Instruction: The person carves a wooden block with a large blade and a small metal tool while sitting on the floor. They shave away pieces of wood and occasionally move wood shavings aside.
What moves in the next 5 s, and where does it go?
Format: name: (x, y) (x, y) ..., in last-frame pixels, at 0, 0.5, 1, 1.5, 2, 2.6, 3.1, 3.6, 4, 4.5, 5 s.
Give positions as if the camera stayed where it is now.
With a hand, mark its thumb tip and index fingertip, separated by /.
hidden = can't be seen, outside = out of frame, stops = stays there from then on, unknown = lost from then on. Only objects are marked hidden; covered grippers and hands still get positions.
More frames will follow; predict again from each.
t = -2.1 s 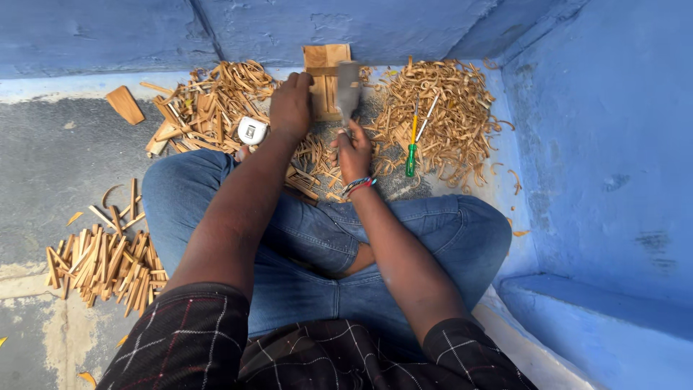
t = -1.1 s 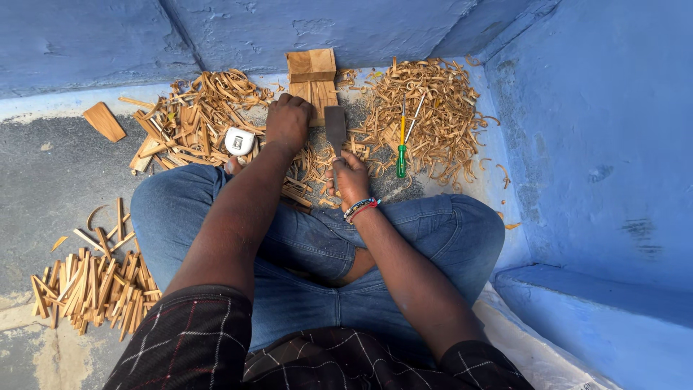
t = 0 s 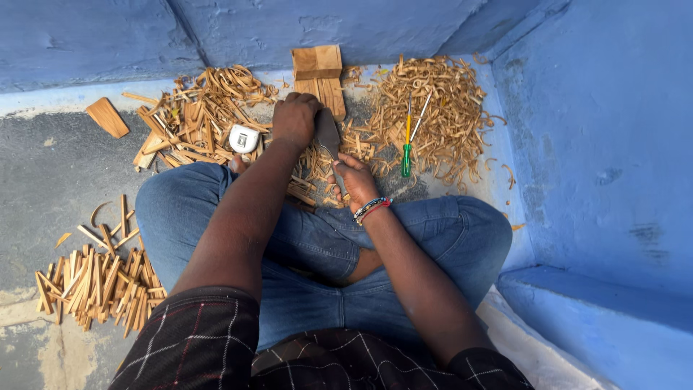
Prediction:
wide flat metal chisel: (332, 149) (328, 143) (325, 128) (321, 119) (323, 122) (389, 103) (379, 100) (381, 97) (378, 95) (370, 98) (375, 101)
thin wooden stick: hidden hidden hidden hidden hidden hidden (353, 96) (350, 84) (360, 103) (360, 101) (369, 98)
left hand: (311, 112)/(319, 105) (312, 112)/(314, 102) (311, 104)/(317, 89) (312, 110)/(318, 90) (299, 98)/(296, 88) (328, 107)/(320, 94) (340, 91)/(350, 86) (351, 81)/(362, 74) (352, 89)/(365, 85) (349, 91)/(363, 86) (368, 101)/(377, 60)
right hand: (335, 162)/(335, 155) (330, 154)/(332, 147) (325, 141)/(328, 133) (322, 128)/(321, 122) (326, 134)/(323, 132) (389, 127)/(389, 115) (370, 121)/(379, 109) (373, 118)/(377, 105) (373, 117)/(373, 106) (372, 117)/(370, 107) (361, 126)/(368, 111)

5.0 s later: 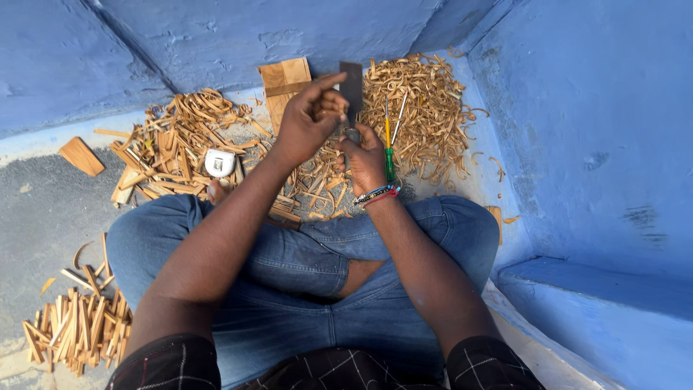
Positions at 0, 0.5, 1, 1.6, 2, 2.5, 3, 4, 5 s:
wide flat metal chisel: (352, 114) (350, 119) (341, 126) (335, 129) (336, 135) (328, 141) (322, 150) (321, 164) (316, 147)
thin wooden stick: (341, 114) (344, 121) (315, 122) (299, 133) (302, 130) hidden hidden hidden hidden
left hand: (341, 117)/(344, 75) (340, 105)/(341, 88) (302, 100)/(303, 101) (294, 111)/(290, 107) (303, 150)/(298, 130) (298, 136)/(296, 125) (294, 130)/(298, 115) (292, 124)/(300, 111) (293, 125)/(299, 109)
right hand: (340, 140)/(347, 124) (339, 144)/(344, 131) (333, 147)/(342, 131) (330, 150)/(337, 137) (329, 154)/(332, 145) (324, 161)/(329, 150) (320, 172)/(327, 159) (319, 182)/(323, 170) (320, 164)/(323, 155)

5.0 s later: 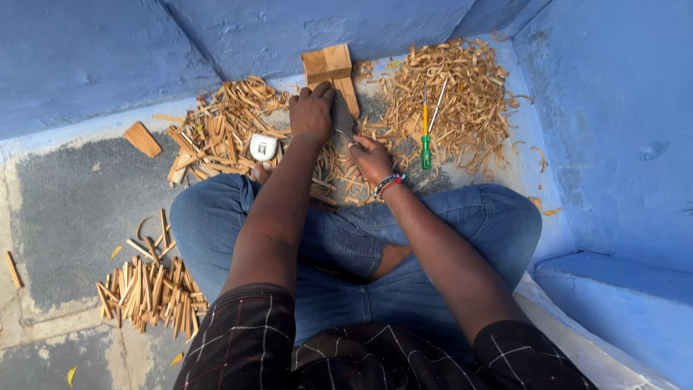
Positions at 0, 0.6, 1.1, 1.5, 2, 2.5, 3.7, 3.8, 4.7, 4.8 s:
wide flat metal chisel: (346, 130) (348, 132) (347, 129) (343, 121) (353, 132) (347, 131) (346, 128) (345, 127) (379, 103) (392, 95)
right hand: (350, 146)/(353, 138) (352, 148)/(351, 141) (349, 141)/(352, 133) (343, 131)/(344, 126) (355, 148)/(354, 141) (347, 145)/(348, 138) (346, 140)/(346, 136) (344, 139)/(344, 134) (373, 119)/(382, 109) (376, 117)/(392, 105)

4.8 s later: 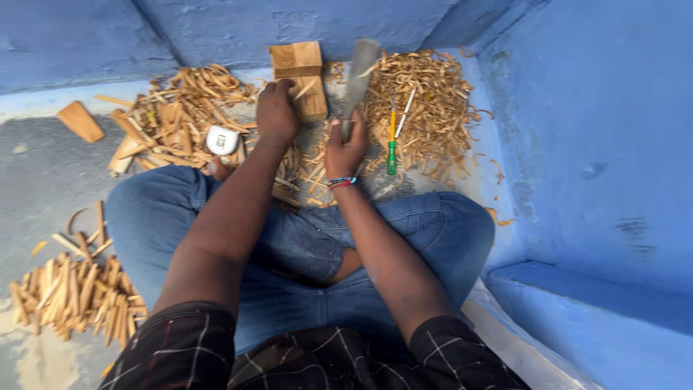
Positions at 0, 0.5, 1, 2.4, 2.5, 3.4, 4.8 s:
wide flat metal chisel: (352, 100) (339, 110) (330, 114) (329, 107) (328, 106) (329, 105) (313, 114)
thin wooden stick: (303, 91) (289, 87) hidden hidden hidden hidden hidden
left hand: (290, 100)/(291, 87) (295, 87)/(302, 79) (298, 96)/(295, 83) (137, 127)/(111, 114) (202, 103)/(191, 95) (235, 123)/(244, 101) (258, 103)/(260, 89)
right hand: (335, 120)/(352, 110) (327, 139)/(335, 117) (328, 132)/(336, 121) (329, 125)/(331, 123) (327, 123)/(328, 122) (327, 125)/(326, 125) (308, 127)/(307, 126)

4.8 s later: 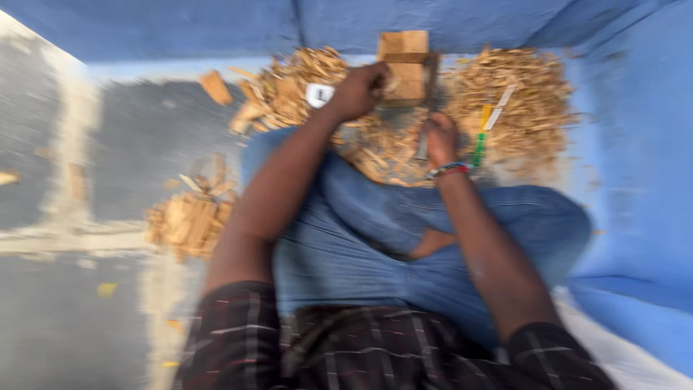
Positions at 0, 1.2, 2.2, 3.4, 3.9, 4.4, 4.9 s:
wide flat metal chisel: (429, 106) (430, 123) (431, 123) (433, 135) (427, 141) (423, 132) (418, 122)
left hand: (383, 92)/(387, 79) (419, 84)/(413, 68) (402, 108)/(413, 100) (404, 105)/(413, 92) stops
right hand: (423, 118)/(422, 118) (428, 133)/(423, 132) (429, 138)/(428, 128) (429, 150)/(437, 139) (428, 155)/(433, 143) (424, 147)/(428, 137) (417, 135)/(421, 125)

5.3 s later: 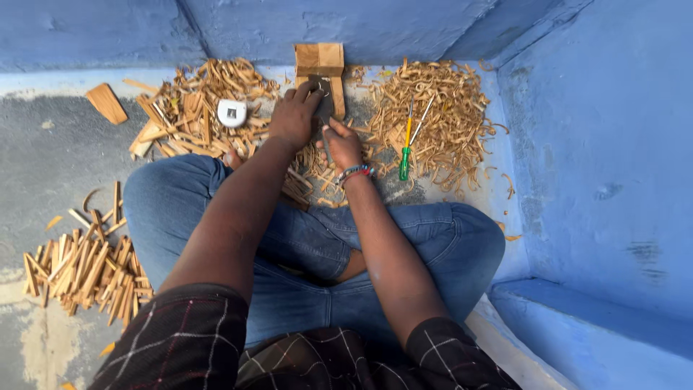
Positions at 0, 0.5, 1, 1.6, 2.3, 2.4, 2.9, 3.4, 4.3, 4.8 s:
wide flat metal chisel: (325, 119) (381, 99) (366, 122) (347, 135) (346, 144) (346, 147) (337, 150) (333, 145) (351, 115) (362, 126)
left hand: (315, 121)/(321, 93) (327, 118)/(318, 97) (314, 103)/(314, 96) (324, 116)/(322, 105) (313, 114)/(324, 101) (313, 114)/(325, 101) (316, 117)/(326, 105) (323, 118)/(329, 102) (309, 107)/(317, 76) (325, 113)/(329, 105)
right hand: (326, 130)/(330, 120) (375, 116)/(377, 108) (362, 136)/(362, 131) (344, 149)/(344, 143) (341, 160)/(348, 145) (342, 162)/(350, 148) (335, 168)/(340, 152) (331, 154)/(338, 141) (345, 127)/(353, 116) (355, 140)/(364, 128)

